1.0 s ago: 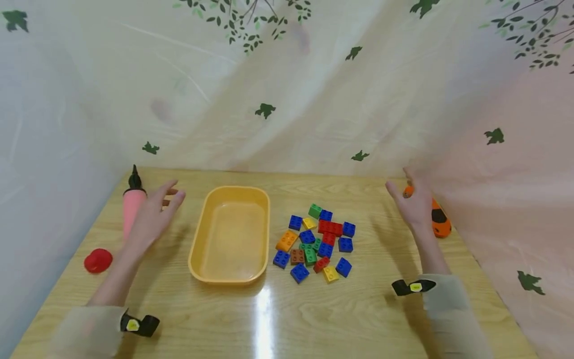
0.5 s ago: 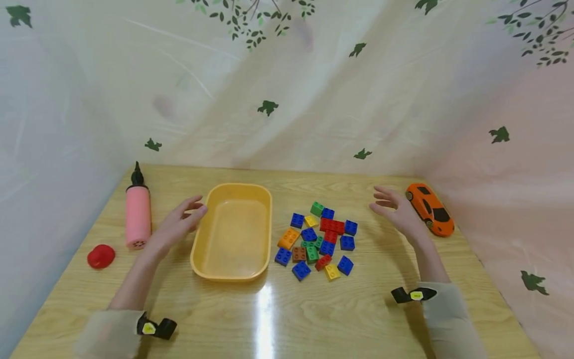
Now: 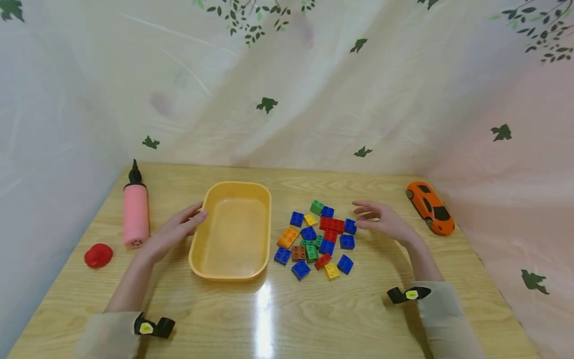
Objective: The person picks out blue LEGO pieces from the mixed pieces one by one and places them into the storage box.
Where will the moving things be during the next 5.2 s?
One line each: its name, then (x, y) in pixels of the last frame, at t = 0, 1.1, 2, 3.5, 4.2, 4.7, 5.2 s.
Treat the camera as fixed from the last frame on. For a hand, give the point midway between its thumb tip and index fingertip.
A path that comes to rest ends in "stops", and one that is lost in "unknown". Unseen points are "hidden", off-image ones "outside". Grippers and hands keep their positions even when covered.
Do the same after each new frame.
blue square LEGO brick: (350, 226) (350, 225) (349, 203) (238, 181) (226, 204) (226, 209) (227, 209)
left hand: (206, 208) (203, 216) (204, 223) (204, 229) stops
right hand: (355, 213) (351, 225) (351, 201) (239, 181) (227, 204) (229, 208) (254, 180)

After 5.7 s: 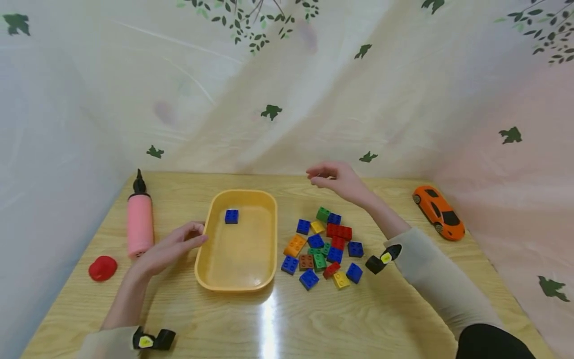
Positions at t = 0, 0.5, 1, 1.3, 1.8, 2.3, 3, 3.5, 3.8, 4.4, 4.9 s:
blue square LEGO brick: (335, 219) (335, 219) (333, 218) (333, 218) (334, 217) (342, 204) (301, 166) (265, 170) (252, 189) (249, 211) (250, 216)
right hand: (309, 177) (331, 199) (334, 215) (334, 217) (335, 217) (342, 201) (301, 164) (264, 170) (251, 188) (249, 211) (253, 215)

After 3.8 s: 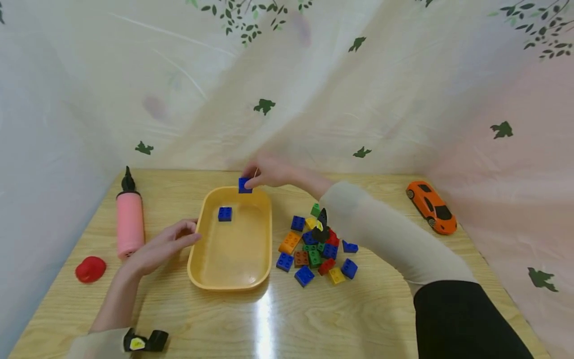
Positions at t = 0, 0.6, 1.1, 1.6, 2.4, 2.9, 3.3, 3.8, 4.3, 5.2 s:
blue square LEGO brick: (245, 185) (242, 208) (243, 213) stops
blue square LEGO brick: (298, 223) (298, 223) (298, 223) (298, 223) (298, 223) (298, 223) (298, 223) (298, 222) (297, 214) (253, 198)
right hand: (244, 185) (242, 208) (247, 212) (248, 211) (281, 187) (290, 202) (292, 217) (293, 224) (293, 215) (250, 198)

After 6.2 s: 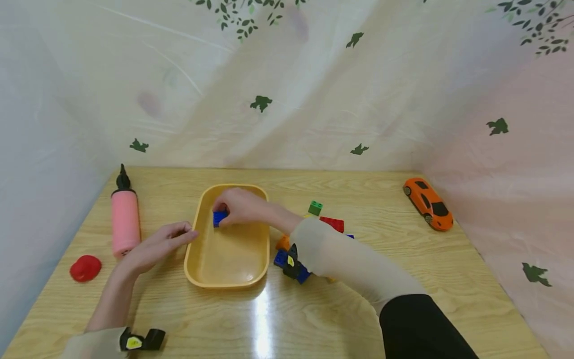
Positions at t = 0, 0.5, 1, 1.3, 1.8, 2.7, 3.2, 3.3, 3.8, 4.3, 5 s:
right hand: (218, 220) (215, 230) (219, 216) (238, 201) (268, 187) (300, 206) (308, 225) (308, 227) (307, 233) (307, 234) (306, 228)

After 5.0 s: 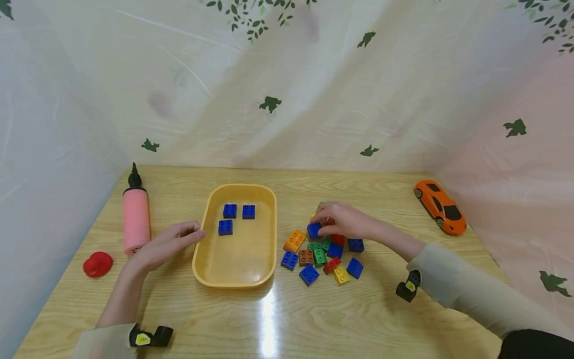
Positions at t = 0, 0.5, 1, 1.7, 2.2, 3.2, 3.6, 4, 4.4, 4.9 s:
blue square LEGO brick: (314, 230) (306, 211) (280, 196) (248, 212) (244, 224) stops
right hand: (314, 230) (306, 211) (279, 195) (247, 212) (242, 223) (242, 220) (257, 200) (292, 188) (332, 182) (355, 205)

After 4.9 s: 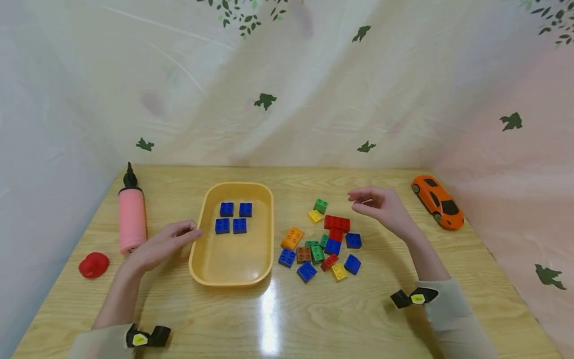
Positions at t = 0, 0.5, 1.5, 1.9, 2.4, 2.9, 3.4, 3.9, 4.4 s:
blue square LEGO brick: (353, 240) (353, 240) (353, 240) (356, 236) (355, 216) (333, 190) (295, 188) (260, 206) (254, 217)
right hand: (351, 201) (354, 227) (354, 239) (358, 236) (357, 216) (335, 192) (294, 189) (261, 206) (254, 216)

